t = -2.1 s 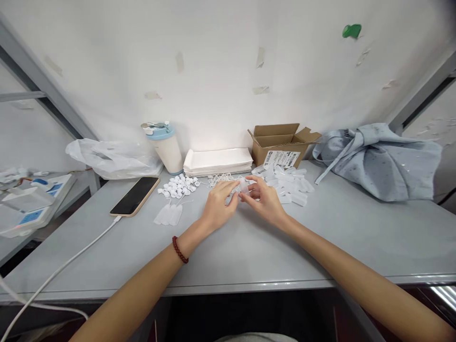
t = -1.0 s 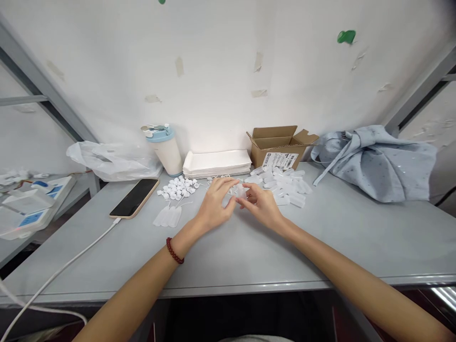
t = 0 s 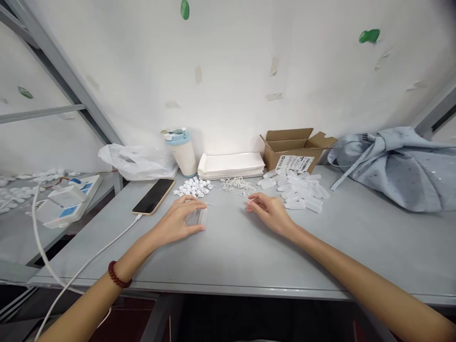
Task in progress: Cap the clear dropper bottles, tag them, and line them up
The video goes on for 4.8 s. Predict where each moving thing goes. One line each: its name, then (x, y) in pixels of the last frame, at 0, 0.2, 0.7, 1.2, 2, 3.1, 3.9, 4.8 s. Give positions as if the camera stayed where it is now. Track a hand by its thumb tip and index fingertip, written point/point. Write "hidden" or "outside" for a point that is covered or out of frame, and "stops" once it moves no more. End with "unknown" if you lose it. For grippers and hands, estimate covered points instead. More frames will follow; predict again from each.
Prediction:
clear dropper bottle: hidden hidden hidden hidden (290, 204) (291, 205) (257, 203) (256, 201)
small white dropper tip: hidden hidden hidden hidden hidden (232, 196) (251, 201) (250, 199)
left hand: (205, 227)/(207, 208) (201, 227)/(204, 208) (199, 226)/(202, 209) (202, 225)/(205, 207) (240, 196)/(245, 195) (238, 195)/(242, 194) (251, 203)/(256, 201) (251, 202)/(253, 202)
right hand: (249, 202)/(248, 201) (249, 204)/(248, 202) (250, 203)/(249, 201) (254, 196)/(254, 195) (292, 200)/(286, 198) (301, 211)/(295, 207) (259, 208)/(257, 205) (257, 204)/(252, 198)

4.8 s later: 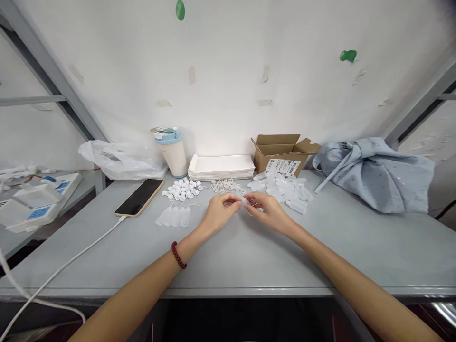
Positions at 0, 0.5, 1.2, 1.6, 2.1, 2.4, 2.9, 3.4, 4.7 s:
clear dropper bottle: (246, 202) (244, 203) (244, 204) (244, 204) (244, 204) (246, 206) (247, 208) (246, 208) (194, 218)
left hand: (240, 203)/(242, 204) (239, 201)/(240, 203) (242, 204)/(241, 206) (243, 204)/(240, 207) (240, 202)/(240, 204) (246, 211)/(251, 199) (251, 216)/(249, 204) (252, 218)/(250, 198) (194, 227)/(199, 210)

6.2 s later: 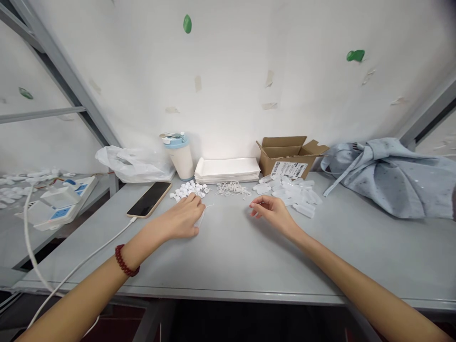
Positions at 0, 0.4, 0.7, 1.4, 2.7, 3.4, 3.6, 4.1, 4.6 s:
clear dropper bottle: hidden hidden hidden hidden (276, 192) (262, 195) (264, 195) (263, 196) (246, 204)
small white dropper tip: hidden hidden hidden hidden (228, 193) (224, 184) (226, 185) (225, 184) (239, 195)
left hand: (194, 226)/(200, 217) (194, 229)/(199, 218) (193, 228)/(207, 211) (192, 228)/(204, 216) (226, 195)/(230, 195) (229, 187)/(225, 183) (226, 185)/(224, 183) (229, 187)/(225, 187) (241, 198)/(238, 196)
right hand: (252, 205)/(253, 209) (252, 204)/(253, 209) (251, 204)/(252, 209) (252, 204)/(253, 209) (279, 195)/(271, 190) (267, 198)/(259, 197) (265, 194)/(263, 198) (266, 198)/(262, 201) (247, 212)/(245, 201)

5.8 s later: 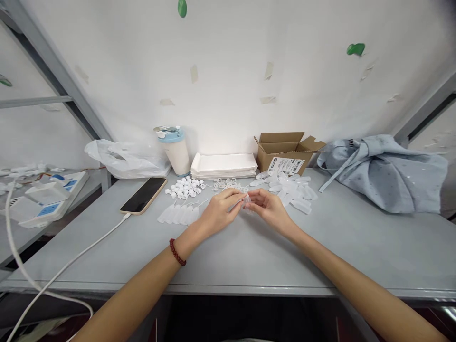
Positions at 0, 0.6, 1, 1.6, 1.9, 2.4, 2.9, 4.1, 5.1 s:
clear dropper bottle: (246, 200) (247, 203) (209, 207) (200, 216) (200, 216) (201, 215) (200, 215) hidden (200, 215)
left hand: (241, 202)/(251, 197) (250, 213)/(254, 196) (214, 216)/(216, 197) (198, 224)/(203, 209) (197, 225)/(204, 209) (196, 224)/(206, 208) (193, 224)/(204, 208) (236, 192)/(237, 193) (226, 176)/(224, 176)
right hand: (245, 204)/(245, 197) (248, 201)/(244, 195) (245, 202)/(242, 199) (245, 200)/(245, 201) (247, 200)/(245, 201) (248, 199)/(246, 200) (248, 200)/(246, 200) (270, 186)/(261, 180) (266, 192)/(257, 191)

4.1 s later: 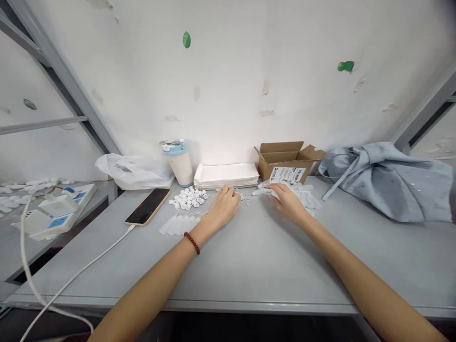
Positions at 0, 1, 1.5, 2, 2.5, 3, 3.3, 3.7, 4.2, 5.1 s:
clear dropper bottle: (261, 192) (259, 199) (247, 204) (248, 205) (250, 206) (251, 204) (257, 207) (258, 209) (230, 224) (210, 227)
small white dropper tip: hidden (226, 188) (241, 199) (246, 200) hidden hidden hidden hidden hidden hidden
left hand: (238, 202)/(239, 203) (228, 186)/(226, 186) (242, 200)/(245, 200) (243, 204)/(252, 201) (243, 207)/(251, 204) (246, 209)/(253, 198) (253, 218)/(263, 202) (255, 222)/(261, 207) (228, 232)/(233, 215) (205, 236)/(213, 219)
right hand: (272, 196)/(263, 189) (269, 201)/(259, 201) (249, 212)/(246, 200) (251, 209)/(246, 200) (252, 207)/(248, 201) (250, 207)/(257, 203) (252, 210)/(260, 204) (253, 213)/(260, 205) (247, 213)/(254, 208) (253, 211)/(254, 207)

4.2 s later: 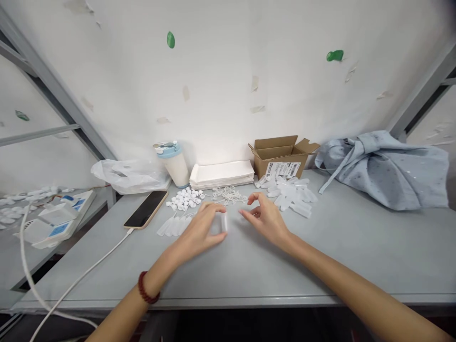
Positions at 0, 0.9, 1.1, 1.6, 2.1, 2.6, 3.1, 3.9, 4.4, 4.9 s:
clear dropper bottle: (224, 222) (206, 227) (205, 227) (205, 234) (205, 234) (205, 234) (205, 234) (205, 234) (205, 234) hidden
clear dropper bottle: hidden hidden hidden hidden hidden hidden (263, 188) (250, 194) (247, 197) (243, 199)
left hand: (224, 231)/(229, 214) (202, 235)/(209, 218) (201, 237)/(209, 220) (219, 205)/(223, 203) (227, 198)/(232, 199) (230, 191)/(233, 190) (228, 194)/(234, 194) (223, 194)/(230, 194) (226, 192)/(228, 191) (231, 194)/(233, 193)
right hand: (242, 211)/(249, 205) (248, 208)/(250, 204) (249, 208)/(250, 204) (256, 201)/(256, 197) (270, 192)/(262, 185) (273, 193)/(256, 185) (276, 194)/(264, 191) (253, 196)/(245, 190) (251, 200)/(244, 193) (250, 200)/(244, 195)

